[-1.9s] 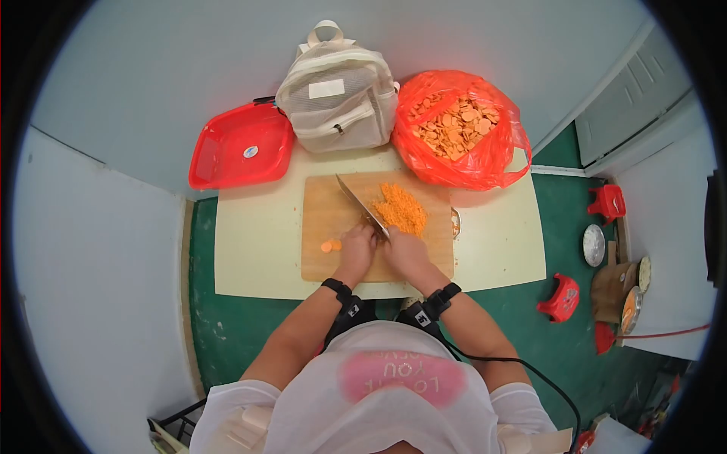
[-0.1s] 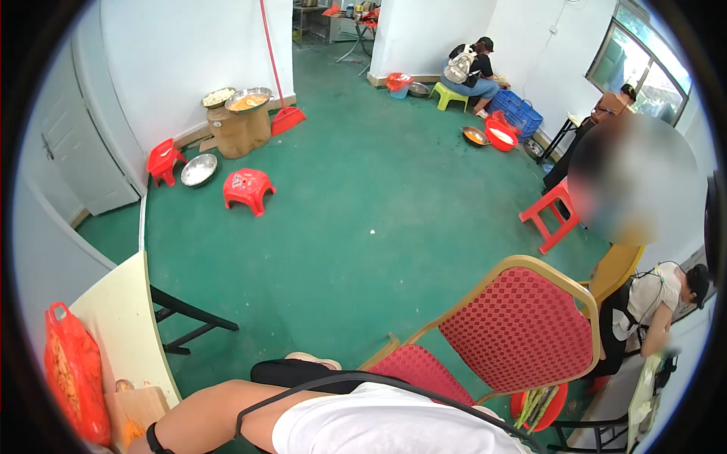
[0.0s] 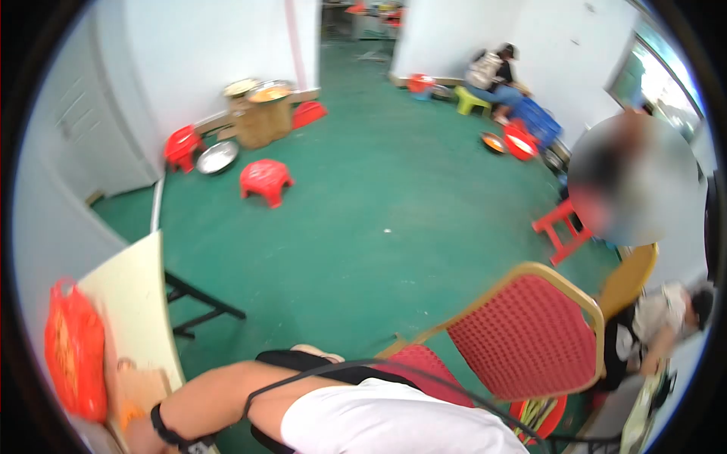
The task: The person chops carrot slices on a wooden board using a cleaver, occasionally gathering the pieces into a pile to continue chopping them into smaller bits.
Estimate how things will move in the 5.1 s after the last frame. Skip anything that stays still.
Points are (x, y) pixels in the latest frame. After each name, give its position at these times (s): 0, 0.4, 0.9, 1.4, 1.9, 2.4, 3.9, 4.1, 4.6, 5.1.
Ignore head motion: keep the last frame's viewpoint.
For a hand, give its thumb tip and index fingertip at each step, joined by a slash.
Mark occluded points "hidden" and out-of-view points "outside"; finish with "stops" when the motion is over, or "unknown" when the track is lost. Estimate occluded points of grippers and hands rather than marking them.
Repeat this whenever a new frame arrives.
steel cleaver with black handle: hidden (132, 450) outside outside (131, 451) outside outside stops
small bunch of carrot slices: outside outside outside outside outside (169, 453) stops

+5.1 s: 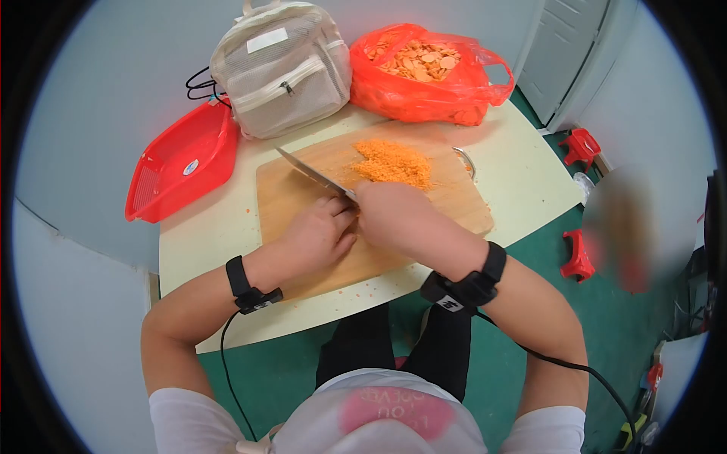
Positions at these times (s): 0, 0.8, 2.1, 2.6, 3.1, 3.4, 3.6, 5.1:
right hand: (367, 217)/(370, 208) (381, 224)/(385, 216) (367, 218)/(369, 210) (378, 227)/(382, 219) (366, 222)/(366, 212) (362, 208)/(364, 202) (371, 209)/(376, 202) (366, 208)/(368, 202)

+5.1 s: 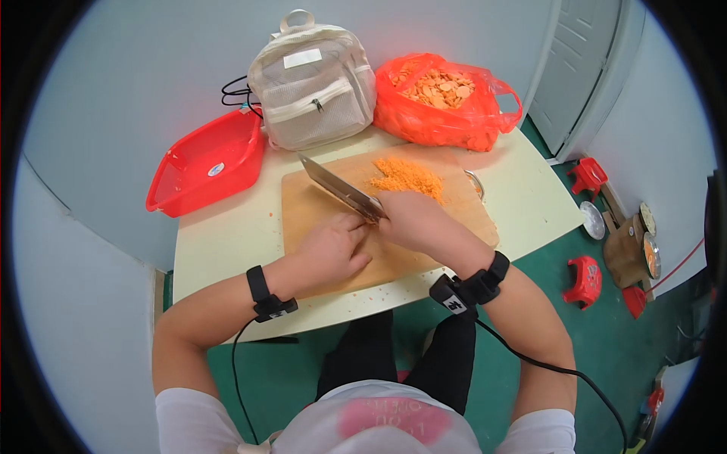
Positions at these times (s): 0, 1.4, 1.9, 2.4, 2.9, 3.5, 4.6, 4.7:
steel cleaver with black handle: (344, 191) (346, 190) (345, 196) (358, 186) (389, 180) (412, 171) (400, 185) (398, 183)
small bunch of carrot slices: (369, 222) (368, 223) (369, 225) (372, 222) (388, 219) (398, 219) (376, 220) (380, 216)
left hand: (363, 257)/(367, 230) (362, 261)/(366, 231) (363, 261)/(365, 233) (363, 258)/(366, 235) (370, 231)/(380, 215) (382, 227)/(396, 214) (377, 234)/(374, 211) (379, 230)/(374, 214)
right hand: (386, 219)/(387, 214) (388, 222)/(388, 216) (389, 227)/(389, 222) (396, 220)/(395, 217) (427, 219)/(427, 215) (443, 219)/(440, 216) (429, 224)/(431, 222) (428, 225)/(428, 220)

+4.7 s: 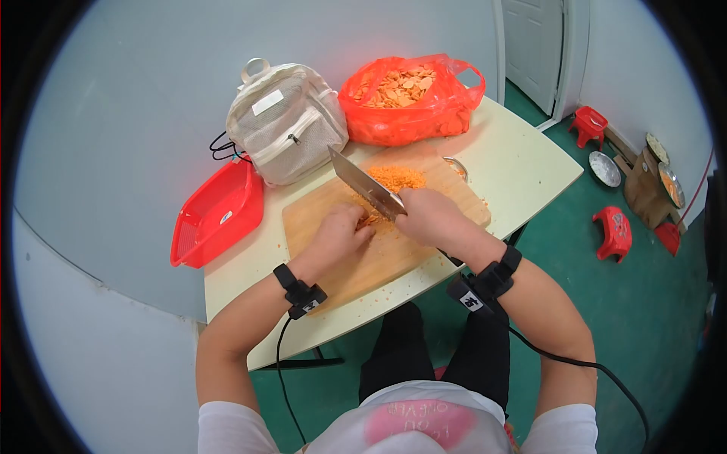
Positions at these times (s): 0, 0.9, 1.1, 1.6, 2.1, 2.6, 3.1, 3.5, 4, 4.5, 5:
steel cleaver with black handle: (368, 186) (374, 172) (373, 177) (375, 180) (374, 188) (372, 167) (384, 168) (372, 179) (350, 187) (345, 184) (338, 187)
small bunch of carrot slices: (367, 220) hidden hidden hidden (368, 221) (384, 210) (365, 218) (368, 217) (368, 217) (369, 221) (367, 223)
left hand: (369, 233)/(362, 220) (336, 189)/(363, 190) (340, 197)/(368, 199) (349, 205)/(363, 210) (361, 222)/(361, 215) (377, 220)/(376, 214) (358, 203)/(356, 204) (366, 227)/(363, 223) stops
right hand: (405, 216)/(407, 212) (402, 199)/(399, 203) (403, 202)/(400, 207) (399, 205)/(400, 210) (406, 219)/(405, 220) (406, 205)/(410, 198) (419, 209)/(423, 205) (406, 217)/(412, 215) (381, 215)/(387, 211) (373, 211)/(378, 210) (368, 217)/(373, 215)

